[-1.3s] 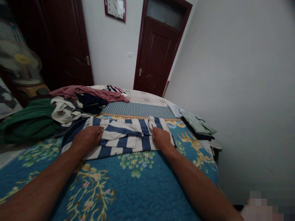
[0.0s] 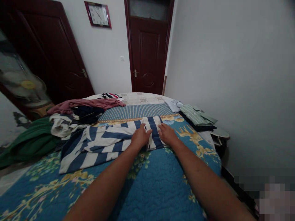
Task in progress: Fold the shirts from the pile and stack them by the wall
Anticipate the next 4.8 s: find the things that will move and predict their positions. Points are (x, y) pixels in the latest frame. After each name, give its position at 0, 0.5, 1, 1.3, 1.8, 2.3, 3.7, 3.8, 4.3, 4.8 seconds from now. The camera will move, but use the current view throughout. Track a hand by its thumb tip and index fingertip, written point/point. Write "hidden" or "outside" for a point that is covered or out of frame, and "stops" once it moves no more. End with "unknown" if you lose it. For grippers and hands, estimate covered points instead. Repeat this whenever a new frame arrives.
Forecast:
blue and white striped polo shirt: (118, 140) (118, 140) (115, 140) (115, 140) (118, 142) (119, 142) (111, 141) (112, 140) (118, 140) (121, 138)
left hand: (150, 131)/(146, 126) (143, 131)/(143, 127) (143, 141)/(147, 132) (148, 140)/(149, 131) (150, 144)/(148, 132) (150, 143)/(147, 131) (146, 142)/(147, 132) (145, 144)/(147, 134) (145, 149)/(147, 143) (148, 147)/(147, 149)
right hand: (159, 131)/(158, 126) (157, 132)/(156, 127) (151, 135)/(151, 128) (151, 136)/(150, 128) (152, 127)/(154, 123) (150, 119)/(153, 118) (154, 136)/(157, 128) (156, 132)/(159, 125) (159, 126)/(160, 122) (159, 128)/(159, 127)

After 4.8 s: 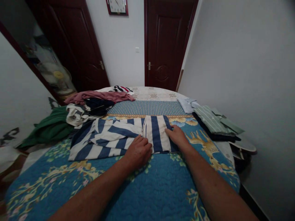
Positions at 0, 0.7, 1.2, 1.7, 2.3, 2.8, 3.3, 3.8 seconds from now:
blue and white striped polo shirt: (125, 135) (130, 138) (121, 138) (119, 137) (117, 138) (112, 139) (113, 138) (116, 138)
left hand: (151, 150)/(150, 151) (122, 129)/(125, 129) (118, 125)/(122, 128) (127, 136)/(127, 126) (121, 134)/(122, 126) (124, 133)/(126, 129) (133, 139)/(132, 129) (131, 137)/(131, 128)
right hand: (166, 129)/(167, 128) (170, 131)/(167, 129) (135, 123)/(137, 116) (151, 127)/(151, 128) (141, 131)/(142, 122) (133, 139)/(138, 128) (137, 136)/(139, 129) (135, 121)/(140, 121)

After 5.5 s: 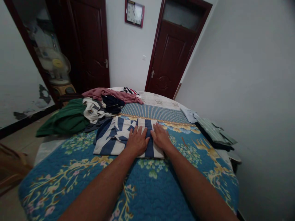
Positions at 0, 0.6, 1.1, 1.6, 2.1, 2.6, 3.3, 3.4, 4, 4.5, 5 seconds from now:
blue and white striped polo shirt: (130, 136) (131, 137) (134, 137) (153, 138) (159, 137) (143, 140) (149, 134) (150, 133) (147, 133) (146, 134) (150, 136)
left hand: (149, 138)/(146, 128) (141, 131)/(141, 126) (112, 129)/(108, 130) (133, 127)/(133, 130) (135, 134)/(135, 129) (136, 129)/(138, 129) (143, 132)/(137, 138) (144, 132)/(139, 135) (138, 131)/(142, 124) (140, 142)/(136, 131) (146, 134)/(147, 126)
right hand: (152, 132)/(154, 126) (154, 133)/(154, 137) (156, 133)/(156, 132) (174, 133)/(173, 132) (177, 127)/(179, 124) (141, 136)/(140, 133) (141, 150)/(139, 144) (142, 145)/(140, 139) (148, 140)/(148, 132) (146, 143)/(149, 130) (162, 135)/(160, 127)

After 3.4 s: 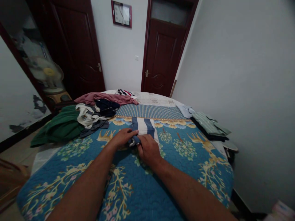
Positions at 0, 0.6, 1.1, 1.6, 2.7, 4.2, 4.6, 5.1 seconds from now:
left hand: (138, 132)/(134, 135) (133, 132)/(137, 124) (136, 142)/(132, 132) (140, 133)/(142, 126) (139, 136)/(139, 129) (143, 139)/(139, 133) (140, 142)/(134, 131) (141, 142)/(137, 131)
right hand: (137, 145)/(135, 140) (143, 140)/(142, 132) (142, 142)/(144, 130) (158, 133)/(155, 126) (150, 150)/(150, 149) (156, 133)/(153, 126) (136, 130)/(134, 125) (146, 121)/(144, 119)

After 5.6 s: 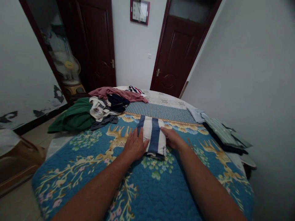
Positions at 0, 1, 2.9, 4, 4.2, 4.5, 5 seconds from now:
blue and white striped polo shirt: (152, 136) (156, 129) (156, 136) stops
left hand: (147, 140)/(142, 129) (136, 126)/(136, 122) unknown
right hand: (160, 128)/(158, 131) (166, 140)/(156, 131) (176, 136)/(174, 137) (171, 128)/(170, 128) (171, 127)/(171, 129) (173, 126)/(171, 129) (175, 127)/(173, 130)

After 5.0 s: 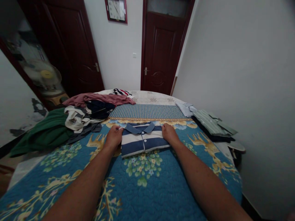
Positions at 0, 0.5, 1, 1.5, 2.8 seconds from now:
left hand: (123, 128)/(122, 130) (125, 128)/(124, 129) (125, 130)/(124, 131) (124, 138)/(125, 134) (141, 141)/(141, 129)
right hand: (163, 126)/(162, 129) (159, 128)/(159, 127) (155, 132)/(155, 130) (157, 132)/(156, 130) (154, 132)/(157, 128)

